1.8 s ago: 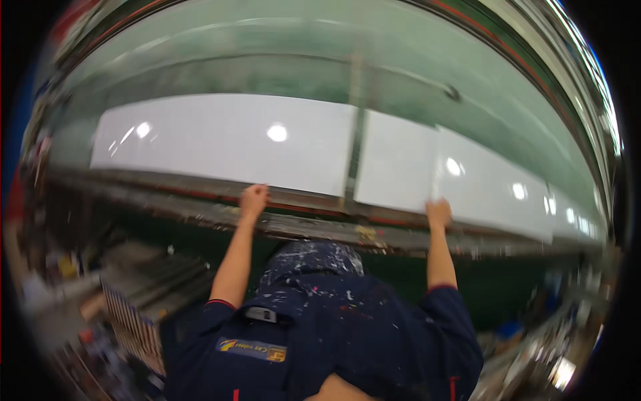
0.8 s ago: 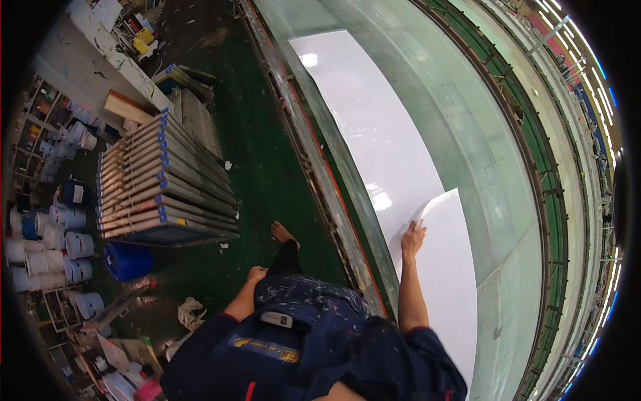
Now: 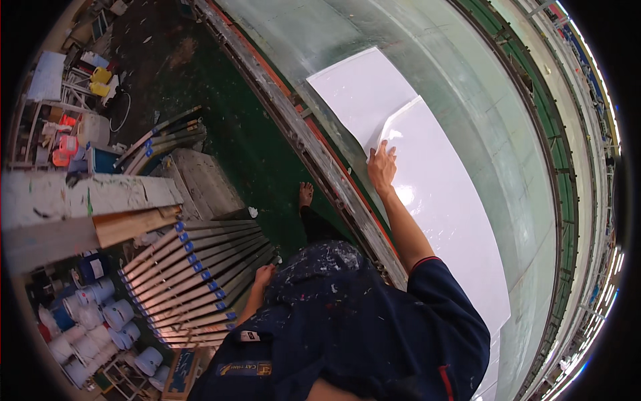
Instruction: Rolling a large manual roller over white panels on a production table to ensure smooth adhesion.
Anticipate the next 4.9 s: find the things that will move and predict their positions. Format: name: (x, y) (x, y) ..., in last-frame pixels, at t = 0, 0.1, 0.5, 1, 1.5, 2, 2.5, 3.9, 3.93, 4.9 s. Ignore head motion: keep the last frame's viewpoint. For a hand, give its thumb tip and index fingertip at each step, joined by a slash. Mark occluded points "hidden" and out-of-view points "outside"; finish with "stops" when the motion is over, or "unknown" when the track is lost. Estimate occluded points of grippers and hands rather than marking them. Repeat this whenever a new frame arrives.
long glossy white sheet: (451, 216) (444, 193) (428, 153) (451, 189) (456, 191) (461, 183) (453, 166) (279, 20) (268, 15) outside
left hand: (269, 261)/(272, 265) (265, 250)/(266, 256) (247, 157)/(251, 160) (327, 90)/(319, 86) (343, 92)/(338, 91) (334, 83)/(328, 79) (325, 83)/(318, 81) (230, 8)/(239, 4) (224, 7)/(232, 3) outside
right hand: (374, 151)/(387, 144) (365, 140)/(378, 132) (352, 118)/(364, 111) (404, 168)/(403, 174) (401, 177)/(401, 181) (401, 170)/(401, 174) (367, 148)/(376, 150) outside outside outside

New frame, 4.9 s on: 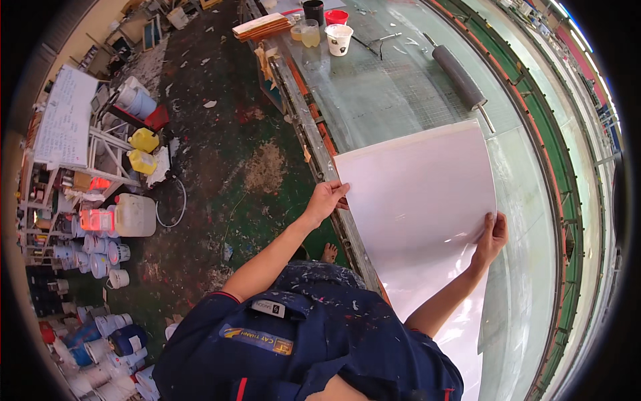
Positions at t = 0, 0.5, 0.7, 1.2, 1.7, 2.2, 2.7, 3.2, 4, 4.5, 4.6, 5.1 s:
long glossy white sheet: (431, 256) (405, 181) (393, 158) (388, 162) (391, 164) (391, 164) (386, 164) (385, 167) (404, 166) (401, 167) (399, 172) (413, 217)
left hand: (349, 183)/(352, 192) (332, 114)/(335, 123) (328, 107)/(332, 116) (329, 107)/(330, 116) (325, 111)/(321, 122) (322, 109)/(316, 119) (324, 110)/(317, 118) (383, 97)/(384, 84) (380, 98)/(383, 83) (384, 104)/(384, 82) (386, 104)/(386, 82) (368, 147)/(379, 131)
right hand: (489, 213)/(488, 211) (469, 131)/(470, 132) (450, 108)/(450, 111) (415, 109)/(417, 114) (406, 115)/(409, 120) (404, 110)/(405, 116) (404, 111)/(408, 117) (400, 109)/(404, 114) (441, 199)/(444, 210) (442, 195)/(446, 203) (443, 193)/(448, 203) (373, 212)/(389, 215)

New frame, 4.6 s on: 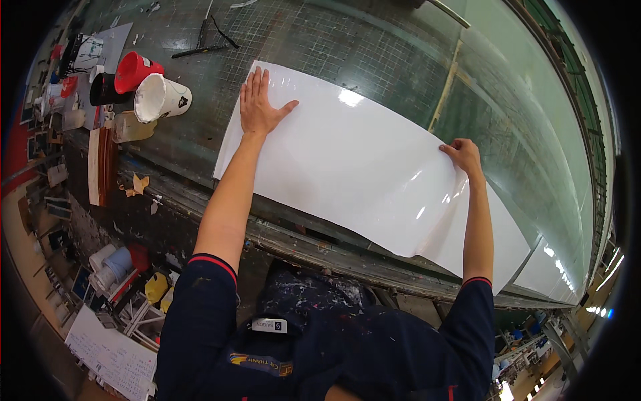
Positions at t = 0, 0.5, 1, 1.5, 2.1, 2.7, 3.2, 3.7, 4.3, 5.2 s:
long glossy white sheet: (386, 180) (415, 171) (424, 171) (453, 209) (477, 218) (480, 227) (466, 219) (451, 197) (409, 176) (409, 176)
left hand: (296, 99)/(267, 69) (326, 171)/(322, 147) (343, 205)/(335, 202) (392, 226)/(388, 229) (439, 251)/(434, 249) (446, 271)/(443, 270) (451, 272)/(447, 270) (457, 279)/(455, 277) (342, 297)/(344, 294) (253, 152)/(240, 137)
right hand: (443, 147)/(453, 153) (390, 249)/(408, 240) (486, 271)/(486, 270) (506, 263)/(505, 264) (519, 252)/(517, 252) (518, 253)/(514, 252) (516, 246)/(513, 248) (520, 247)/(522, 247) (449, 238)/(465, 221) (395, 14)/(404, 10)

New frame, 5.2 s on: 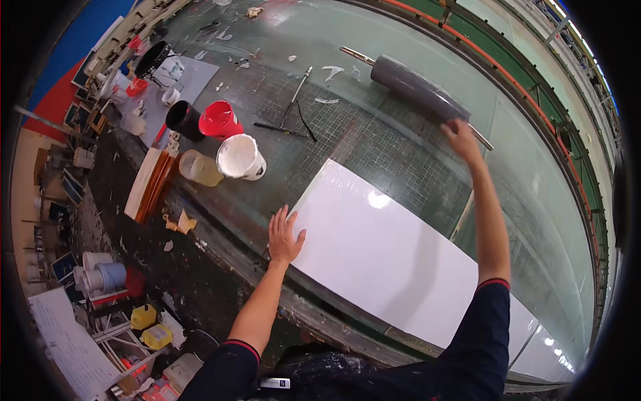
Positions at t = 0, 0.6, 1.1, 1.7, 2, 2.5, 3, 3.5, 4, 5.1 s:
large gray roller with metal handles: (421, 91) (411, 102) (390, 145) (354, 183) (359, 199) (370, 247) (322, 282) (324, 281) (330, 293) (328, 295)
white tub of white paste: (241, 158) (241, 158) (241, 158) (241, 158) (241, 158) (241, 158) (241, 158) (244, 157) (257, 151) (250, 63)
left hand: (304, 233)/(297, 217) (303, 234)/(296, 216) (308, 232)/(298, 213) (292, 144)/(299, 149) (292, 142)/(299, 147) (311, 180)/(313, 186) (253, 222)/(257, 229) (262, 179)/(238, 162) (272, 172)/(254, 153) (296, 170)/(289, 153)
right hand: (442, 140)/(448, 135) (419, 126)/(433, 110) (435, 164)/(447, 160) (402, 223)/(419, 217) (426, 241)/(426, 249) (429, 285)/(424, 299) (393, 309)/(392, 322) (389, 305)/(389, 318) (392, 315)/(394, 326) (392, 313)/(396, 328)

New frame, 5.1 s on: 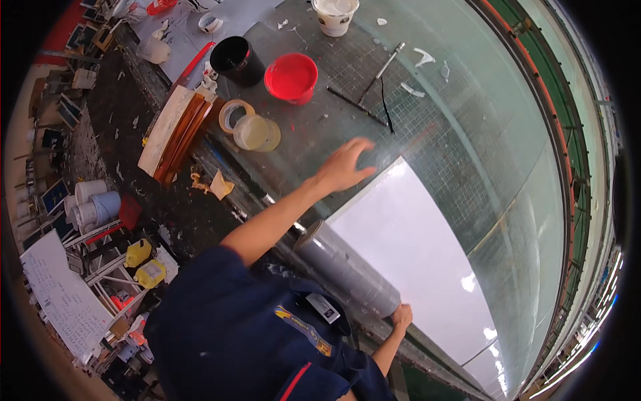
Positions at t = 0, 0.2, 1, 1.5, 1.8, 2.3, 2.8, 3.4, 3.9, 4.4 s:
large gray roller with metal handles: (349, 270) (361, 264) (423, 197) (415, 207) (368, 244) (335, 265) (380, 291) (452, 239) (434, 259) (376, 302)
left hand: (372, 164)/(367, 141) (322, 204)/(320, 198) (402, 118)/(392, 118) (391, 132)/(375, 130) (334, 178)/(318, 174) (297, 204)/(282, 200) (349, 243)/(334, 235) (447, 169)/(432, 165) (425, 196)/(409, 193) (349, 256)/(338, 250)
right hand: (399, 299)/(398, 312) (413, 289)/(406, 303) (476, 236)/(464, 240) (462, 246)/(454, 251) (414, 282)/(405, 289) (381, 300)/(375, 304) (418, 315)/(410, 319) (491, 262)/(483, 264) (471, 283)/(462, 285) (415, 325)/(408, 328)

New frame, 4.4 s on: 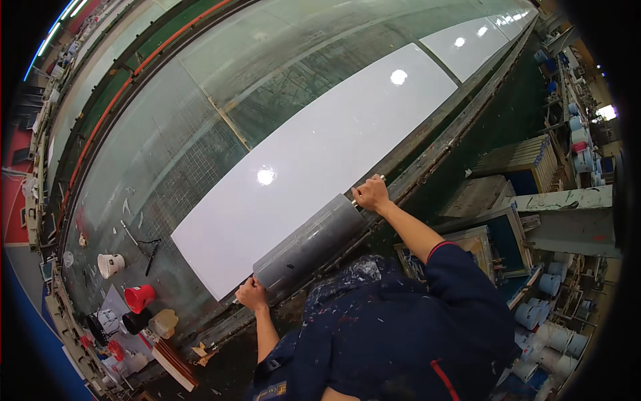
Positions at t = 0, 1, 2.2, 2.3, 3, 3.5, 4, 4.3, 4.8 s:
large gray roller with metal handles: (309, 247) (370, 165) (366, 164) (374, 175) (403, 159) (411, 113) (360, 73) (382, 94) (424, 144)
left hand: (253, 274)/(252, 281) (306, 191)/(306, 204) (306, 193)/(306, 203) (316, 207)/(315, 215) (352, 186)/(347, 201) (357, 129)/(358, 141) (305, 88)/(302, 103) (331, 120)/(330, 132) (378, 169)/(373, 181)
right hand: (354, 189)/(363, 195) (404, 114)/(411, 123) (403, 120)/(408, 127) (411, 131)/(415, 137) (434, 119)/(439, 127) (429, 76)/(435, 84) (382, 38)/(386, 45) (406, 60)/(410, 69) (447, 108)/(452, 115)

